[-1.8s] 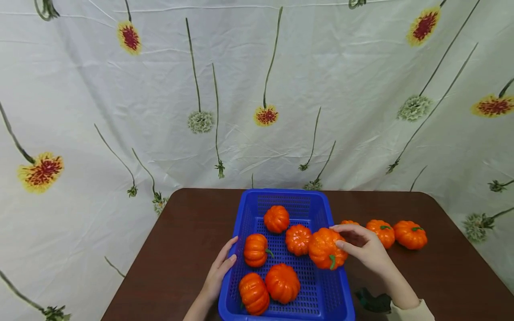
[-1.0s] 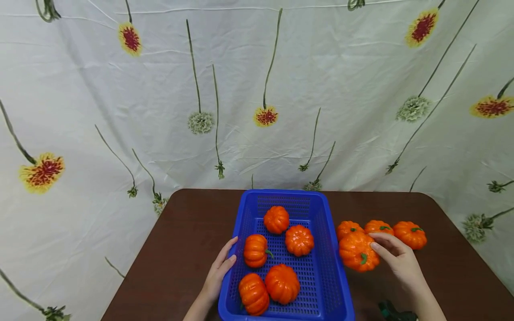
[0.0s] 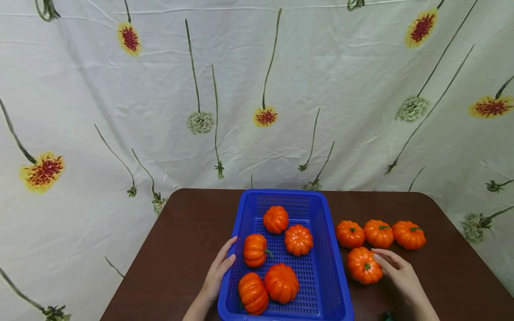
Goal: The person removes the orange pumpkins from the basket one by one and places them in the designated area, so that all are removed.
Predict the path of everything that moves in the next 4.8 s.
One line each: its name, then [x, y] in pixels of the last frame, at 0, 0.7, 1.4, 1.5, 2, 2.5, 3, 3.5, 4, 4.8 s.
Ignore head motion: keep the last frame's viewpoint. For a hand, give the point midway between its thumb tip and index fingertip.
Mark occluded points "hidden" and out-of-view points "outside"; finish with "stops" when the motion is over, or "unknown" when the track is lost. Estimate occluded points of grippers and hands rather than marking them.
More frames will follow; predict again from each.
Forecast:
right hand: [362, 251] [359, 252] [363, 250] [364, 249] [367, 239] [353, 220] [325, 201] [288, 198] [265, 204] [248, 223]

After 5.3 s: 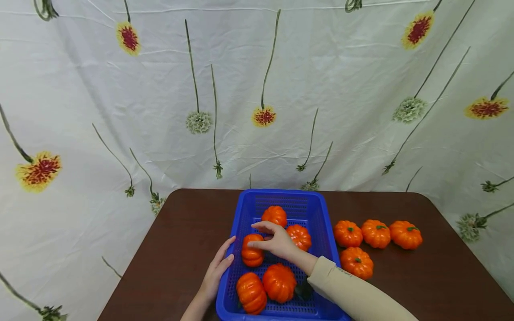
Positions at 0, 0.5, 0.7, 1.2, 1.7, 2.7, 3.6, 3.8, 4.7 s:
small orange pumpkin: [253, 251] [253, 253] [253, 253] [253, 253] [253, 249] [263, 230] [298, 214] [309, 218] [366, 236]
right hand: [242, 234] [240, 238] [240, 241] [241, 242] [243, 238] [251, 221] [287, 206] [298, 208] [353, 225]

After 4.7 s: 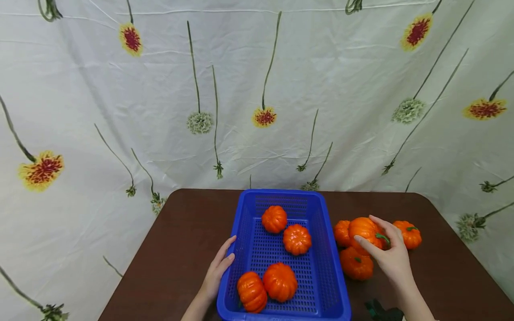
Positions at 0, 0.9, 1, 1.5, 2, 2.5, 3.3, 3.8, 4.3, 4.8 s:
small orange pumpkin: [366, 235] [393, 252] [393, 255] [392, 261] stops
right hand: [353, 224] [383, 242] [383, 245] [379, 250] [376, 250] [386, 243] [361, 208] [314, 207] [271, 228] [259, 245]

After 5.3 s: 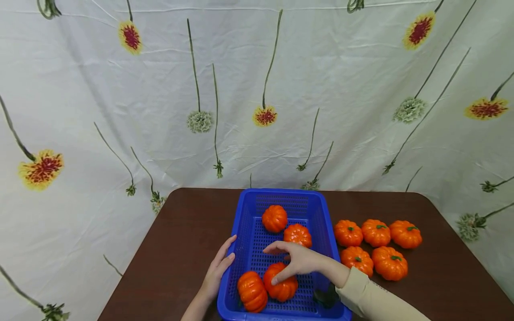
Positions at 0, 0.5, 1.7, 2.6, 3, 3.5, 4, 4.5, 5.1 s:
small orange pumpkin: [280, 283] [280, 283] [281, 281] [289, 253] [305, 244] [336, 233] [377, 228] [408, 233] [427, 248]
right hand: [258, 262] [262, 273] [265, 279] [277, 246] [297, 237] [329, 225] [370, 222] [404, 230] [420, 247]

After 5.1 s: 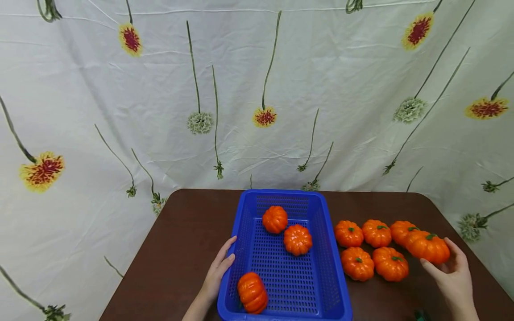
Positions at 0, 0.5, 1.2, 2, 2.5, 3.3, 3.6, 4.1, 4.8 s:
small orange pumpkin: [428, 248] [428, 260] [423, 263] stops
right hand: [421, 247] [423, 258] [418, 263] [423, 256] [417, 227] [359, 196] [333, 195] [293, 204] [260, 228]

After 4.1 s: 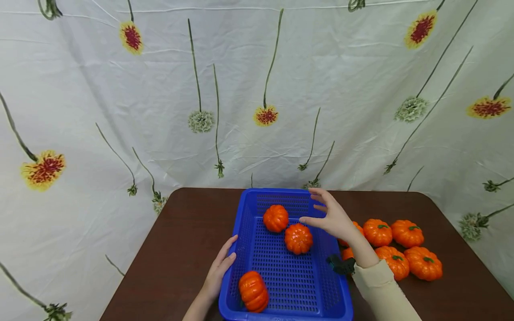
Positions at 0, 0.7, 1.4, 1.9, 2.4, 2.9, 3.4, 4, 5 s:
small orange pumpkin: [254, 292] [254, 292] [254, 292] [254, 292] [254, 292] [253, 285] [259, 262] [282, 238] [340, 246]
right hand: [294, 203] [261, 227] [244, 259] [240, 279] [242, 286] [241, 280] [247, 255] [273, 234] [333, 241]

